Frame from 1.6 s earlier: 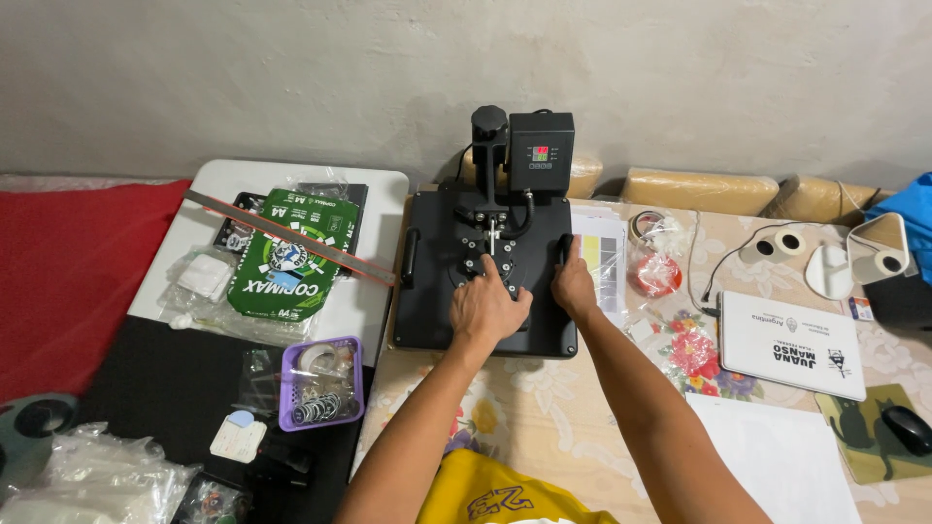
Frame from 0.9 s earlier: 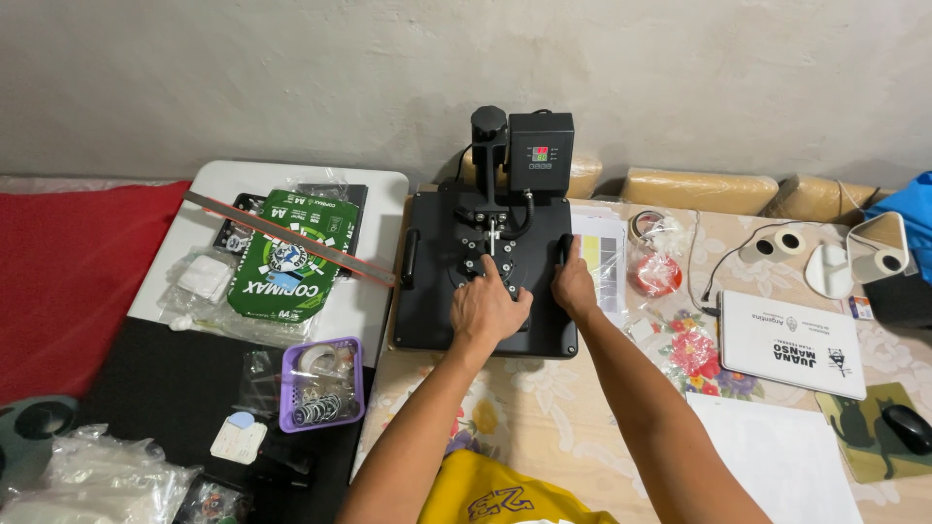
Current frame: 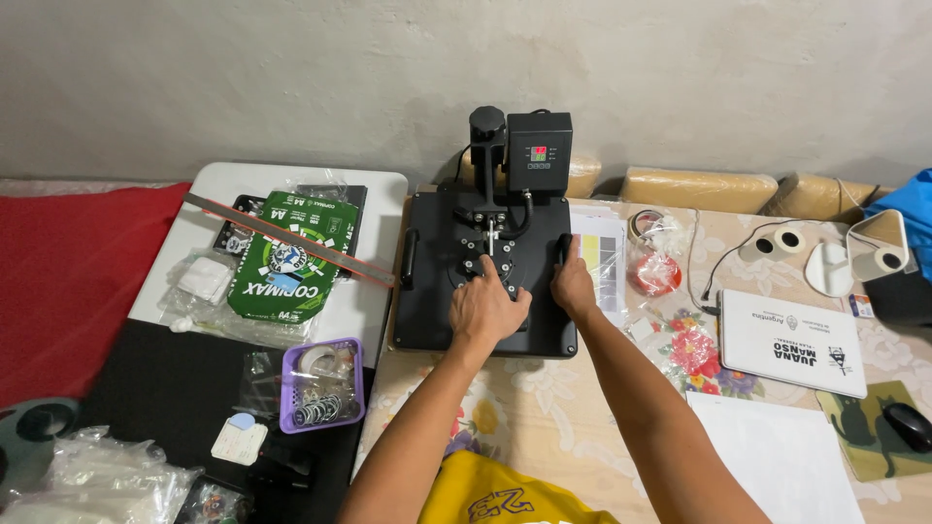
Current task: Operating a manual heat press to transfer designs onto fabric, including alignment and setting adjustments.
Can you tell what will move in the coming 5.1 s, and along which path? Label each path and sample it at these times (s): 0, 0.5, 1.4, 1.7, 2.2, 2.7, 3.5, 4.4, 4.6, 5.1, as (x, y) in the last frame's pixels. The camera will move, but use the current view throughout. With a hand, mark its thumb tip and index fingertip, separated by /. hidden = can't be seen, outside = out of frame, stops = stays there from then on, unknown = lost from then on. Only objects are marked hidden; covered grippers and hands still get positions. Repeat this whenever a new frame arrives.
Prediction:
right hand: (559, 265)/(578, 234) (558, 265)/(578, 234) (559, 265)/(578, 234) (559, 265)/(578, 234) (559, 266)/(577, 234) (558, 265)/(577, 234) (558, 266)/(578, 234) (557, 255)/(579, 234) (564, 264)/(559, 238) unknown

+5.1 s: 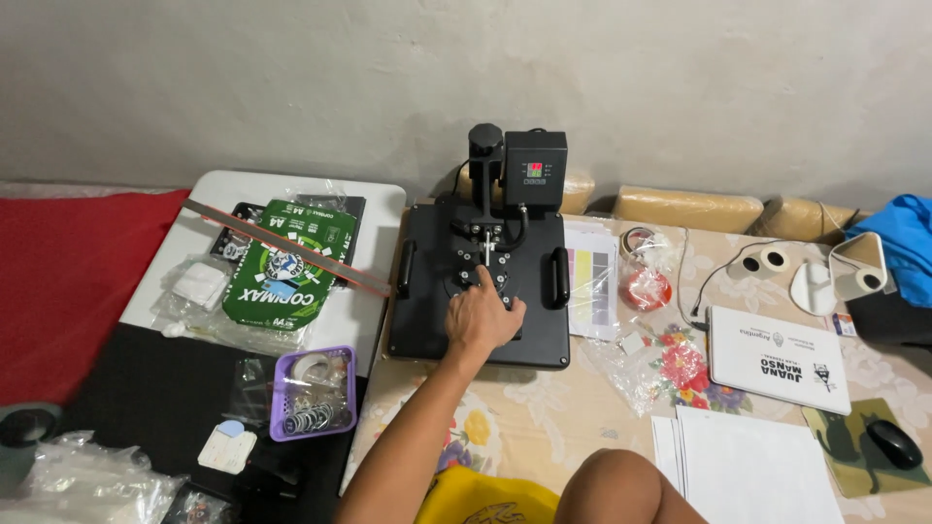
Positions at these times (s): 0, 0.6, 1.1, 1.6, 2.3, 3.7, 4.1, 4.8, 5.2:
left hand: (516, 302)/(479, 271) (513, 299)/(476, 268) (514, 303)/(478, 272) (513, 305)/(477, 274) (515, 300)/(478, 269) (530, 297)/(508, 314) (532, 189)/(513, 203) (523, 114)/(502, 135) (518, 113)/(499, 134)

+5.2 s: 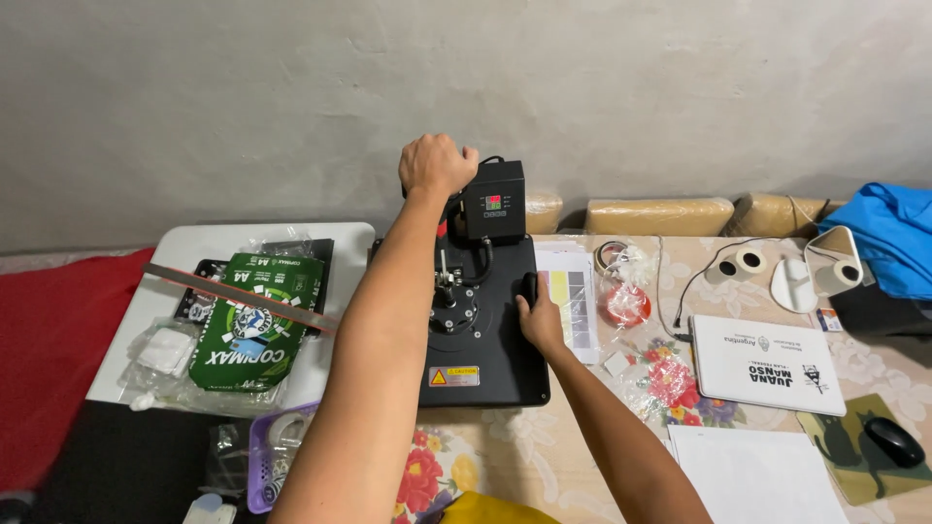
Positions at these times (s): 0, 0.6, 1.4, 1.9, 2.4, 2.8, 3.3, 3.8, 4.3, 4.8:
black heat press head with lever: (456, 311) (455, 318) (512, 305) (540, 262) (544, 244) stops
brown Teflon sheet: hidden hidden (432, 446) (432, 446) (432, 446) (432, 446) (439, 398) (434, 386) (438, 372) (442, 351)
left hand: (465, 151)/(449, 173) (390, 298)/(357, 287) (465, 351)/(451, 368) (569, 353)/(542, 321) (599, 328)/(563, 298) (524, 368)/(520, 358) (377, 406)/(358, 409) (365, 399)/(364, 404) (370, 399)/(369, 403) (368, 391)/(361, 393)
right hand: (519, 295)/(541, 273) (549, 356)/(555, 344) (589, 515)/(586, 519) outside outside (583, 472)/(579, 469) (545, 396)/(546, 396) (545, 391)/(546, 398) (550, 388)/(549, 391) (551, 376)/(550, 380)

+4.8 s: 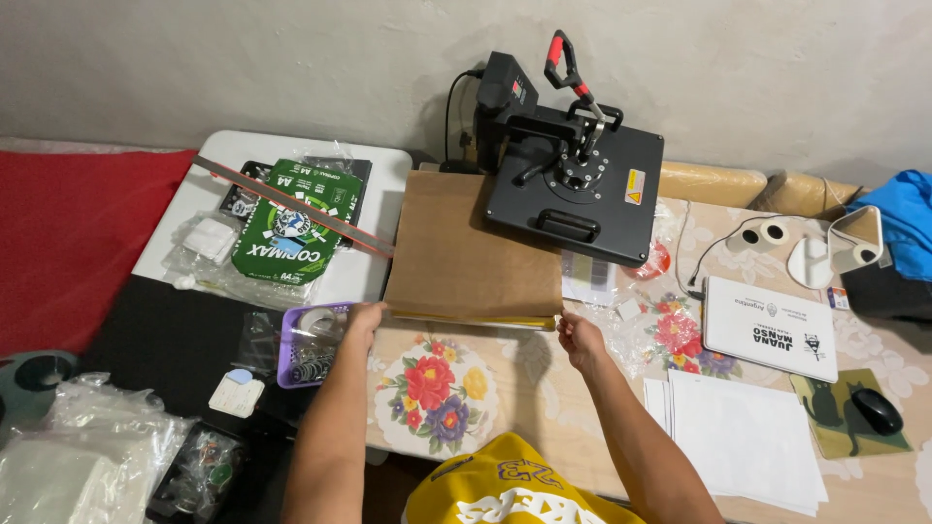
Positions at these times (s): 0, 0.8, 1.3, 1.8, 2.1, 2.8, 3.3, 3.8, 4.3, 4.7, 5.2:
brown Teflon sheet: (476, 250) (480, 303) (480, 416) (477, 369) stops
white transfer paper sheet: hidden (470, 207) (470, 207) (470, 207) (470, 207) (497, 238) (461, 207) (458, 190) (466, 197) (464, 214) (464, 252)
left hand: (391, 300)/(383, 303) (382, 380)/(384, 384) (376, 497)/(377, 508) (371, 326)/(372, 334) (384, 354)/(389, 361) (453, 293)/(437, 297) (455, 284)/(450, 302) (452, 286)/(437, 296) (449, 288)/(445, 307) (436, 316)/(432, 329) (440, 328)/(436, 335)
right hand: (563, 310)/(561, 314) (569, 391)/(570, 389) (587, 497)/(586, 507) (593, 332)/(594, 350) (605, 373)/(601, 378) (527, 287)/(528, 292) (526, 282)/(525, 294) (527, 295)/(530, 304) (530, 294)/(529, 306) (523, 331)/(528, 340) (521, 329)/(533, 339)

